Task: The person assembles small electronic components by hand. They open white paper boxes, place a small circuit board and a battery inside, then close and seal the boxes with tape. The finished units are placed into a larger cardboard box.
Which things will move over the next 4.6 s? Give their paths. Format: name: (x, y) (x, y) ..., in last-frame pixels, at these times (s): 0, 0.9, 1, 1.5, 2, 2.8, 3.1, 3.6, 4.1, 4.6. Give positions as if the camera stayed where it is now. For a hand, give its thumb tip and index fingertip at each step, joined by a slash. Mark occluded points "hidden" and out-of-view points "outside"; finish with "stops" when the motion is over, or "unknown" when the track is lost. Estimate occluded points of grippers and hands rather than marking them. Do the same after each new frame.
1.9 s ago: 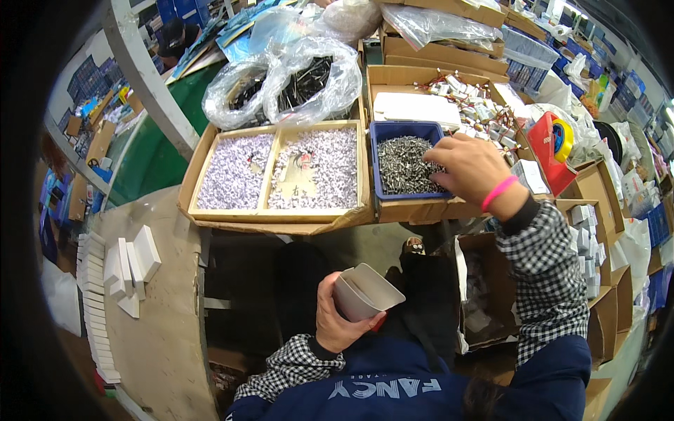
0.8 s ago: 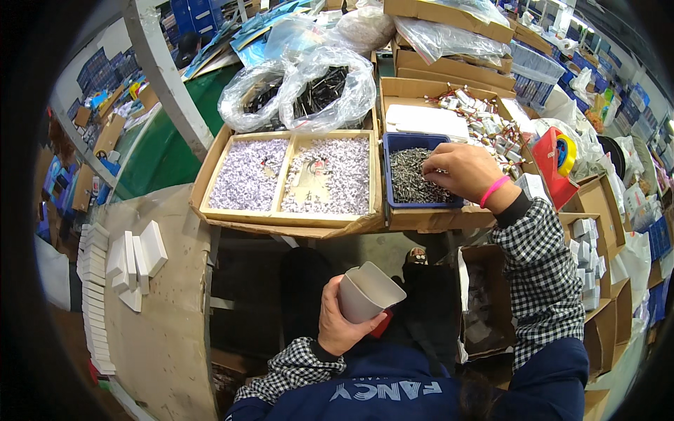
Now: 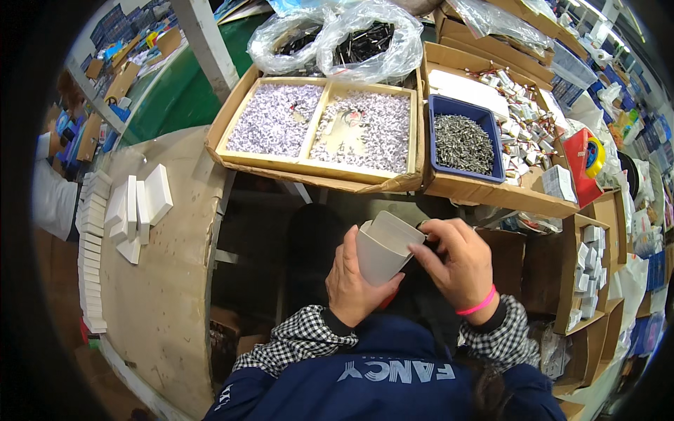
small white paper box: (383, 250) (398, 299) (398, 300) (402, 303) (402, 307) (411, 321) (411, 310) (408, 312) (409, 311) (397, 311)
left hand: (400, 273)/(356, 225) (381, 287)/(384, 273) (380, 288)/(385, 278) (386, 285)/(388, 279) (393, 302)/(402, 279) (406, 310)/(418, 283) (412, 301)/(424, 276) (407, 306)/(417, 279) (416, 320)/(421, 277) (391, 307)/(396, 290)
right hand: (415, 251)/(428, 235) (415, 294)/(421, 273) (415, 293)/(419, 276) (421, 292)/(415, 278) (420, 304)/(417, 288) (427, 318)/(427, 303) (423, 305)/(423, 289) (419, 305)/(419, 291) (422, 306)/(422, 295) (411, 312)/(413, 292)

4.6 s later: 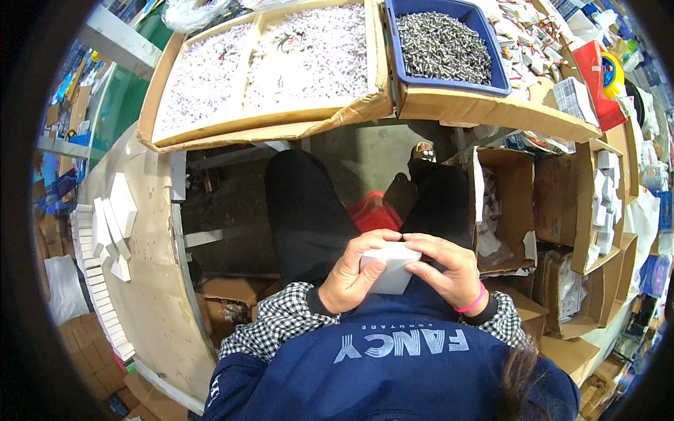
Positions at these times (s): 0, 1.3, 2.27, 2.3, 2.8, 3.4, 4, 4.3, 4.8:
small white paper box: (391, 269) (378, 263) (381, 255) (381, 255) (377, 255) (379, 255) (382, 254) (376, 253) (381, 256)
piece of clear tape: hidden hidden hidden hidden (609, 119) (601, 121) (399, 236) (394, 242) (389, 246)
left hand: (384, 266)/(387, 245) (372, 253)/(369, 241) (375, 239)/(376, 225) (374, 239)/(375, 225) (371, 240)/(372, 225) (374, 246)/(370, 226) (383, 253)/(378, 232) (383, 254)/(368, 228) (381, 260)/(388, 235)
right hand: (409, 268)/(408, 244) (490, 209)/(496, 191) (618, 105)/(615, 104) (620, 104)/(617, 103) (616, 124)/(609, 123) (607, 124)/(603, 121) (409, 233)/(414, 215) (399, 240)/(408, 227) (392, 242)/(404, 229)

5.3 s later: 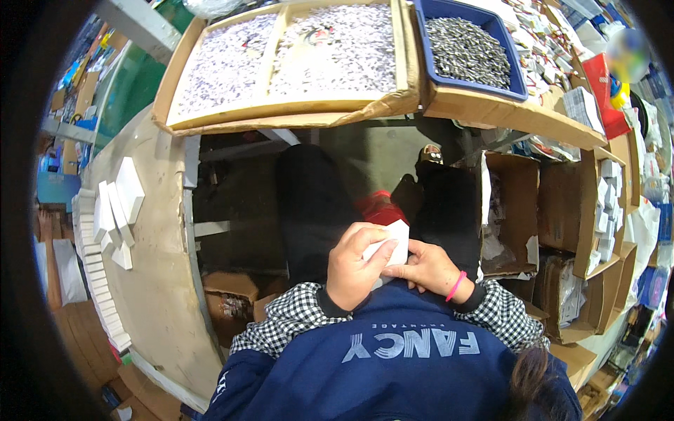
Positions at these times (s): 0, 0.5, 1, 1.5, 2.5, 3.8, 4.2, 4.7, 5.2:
small white paper box: (390, 247) (369, 222) (148, 247) stops
small white paper box: hidden hidden hidden hidden (449, 5) (422, 224) (424, 232) (427, 233) (431, 219)
left hand: (392, 244)/(386, 237) (310, 209)/(343, 204) (333, 216)/(345, 212) (350, 205)/(358, 204) (362, 203)/(367, 203) (423, 268)/(406, 186) (415, 262)/(406, 200) (422, 277)/(414, 204) (422, 270)/(400, 198)
right hand: (383, 271)/(390, 258) (402, 235)/(402, 228) (184, 249)/(185, 224) (428, 125)/(418, 117) (470, 29)/outside (459, 277)/(441, 198) (434, 241)/(427, 199) (430, 278)/(430, 190) (436, 255)/(439, 174)

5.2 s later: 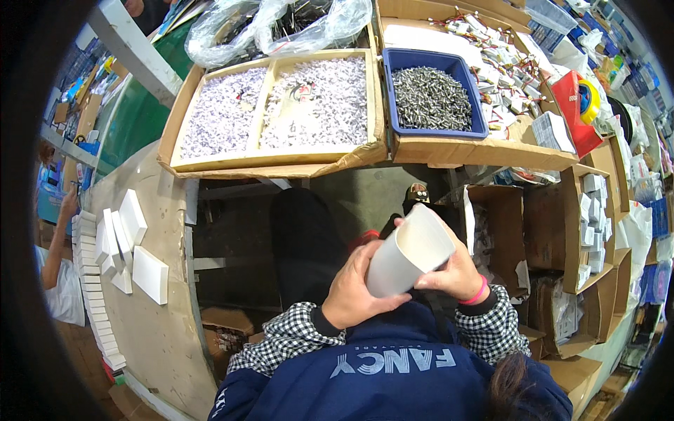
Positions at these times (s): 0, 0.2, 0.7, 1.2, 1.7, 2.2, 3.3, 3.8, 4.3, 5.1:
small white paper box: (408, 254) (393, 241) (394, 261) (395, 261) (393, 276) (394, 284) (395, 292) (397, 298) (395, 302) (398, 306)
left hand: (403, 301)/(379, 236) (400, 278)/(366, 226) (381, 271)/(373, 244) (380, 274)/(371, 254) (383, 283)/(376, 244) (375, 285)/(376, 267) (386, 292)/(388, 267) (384, 285)/(394, 270) (395, 302)/(391, 253) (404, 317)/(404, 266)
right hand: (411, 285)/(413, 212) (404, 267)/(406, 233) (410, 272)/(409, 241) (411, 259)/(409, 233) (413, 272)/(415, 247) (413, 275)/(413, 261) (418, 291)/(414, 271) (417, 287)/(410, 273) (418, 287)/(410, 276) (419, 299)/(407, 285)

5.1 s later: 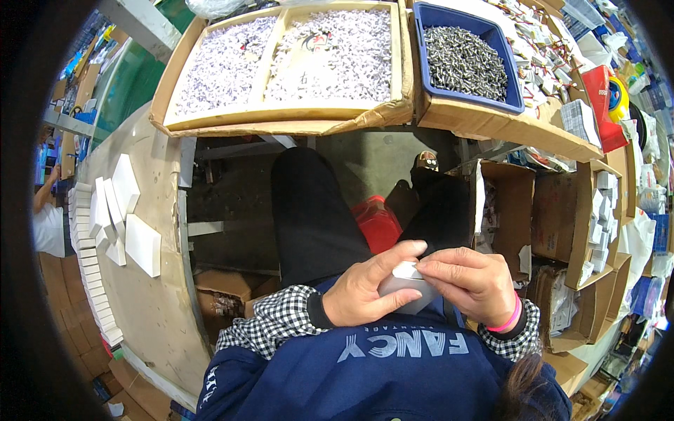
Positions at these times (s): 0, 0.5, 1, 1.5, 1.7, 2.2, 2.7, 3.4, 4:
small white paper box: (409, 286) (411, 286) (414, 234) (413, 244) (414, 247) (423, 257) (425, 260) (424, 273) (427, 273)
left hand: (412, 298)/(419, 243) (402, 286)/(413, 255) (427, 260)/(398, 180) (417, 269)/(406, 201) (420, 272)/(407, 206) (419, 280)/(425, 214) (421, 278)/(426, 217) (420, 296)/(436, 234) (421, 296)/(437, 234)
right hand: (432, 280)/(422, 265) (434, 286)/(429, 256) (429, 235)/(428, 217) (429, 233)/(413, 202) (430, 238)/(415, 210) (444, 252)/(431, 221) (443, 268)/(431, 222) (439, 280)/(433, 235) (445, 266)/(428, 234)

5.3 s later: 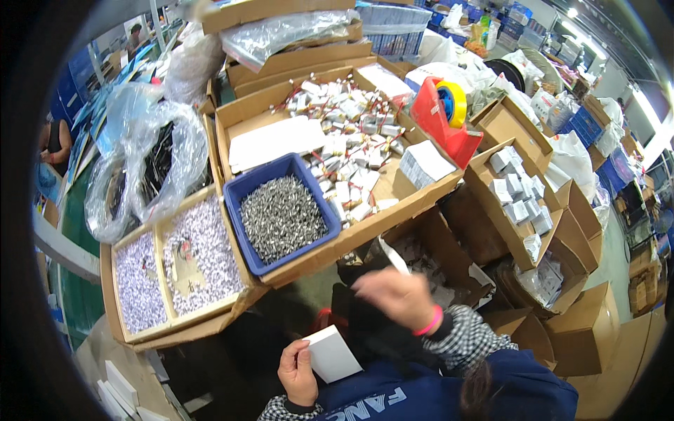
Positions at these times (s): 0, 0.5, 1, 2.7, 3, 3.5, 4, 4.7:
small white paper box: (331, 355) (329, 351) (329, 354) (321, 357) (317, 355) (314, 355) (322, 355) (335, 354)
piece of clear tape: hidden hidden (475, 123) (339, 347) (326, 350) (322, 354) (331, 357) (345, 355)
left hand: (307, 350)/(307, 343) (303, 345)/(303, 336) (302, 348)/(302, 339) (315, 362)/(303, 350) (318, 363)/(302, 352) (318, 365)/(299, 353) (332, 367)/(329, 363) (340, 369)/(329, 360)
right hand: (366, 291)/(361, 283) (474, 122)/(465, 129) (483, 119)/(477, 131) (341, 344)/(329, 310) (326, 350)/(322, 309) (324, 353)/(320, 318) (334, 348)/(334, 324) (354, 350)/(349, 330)

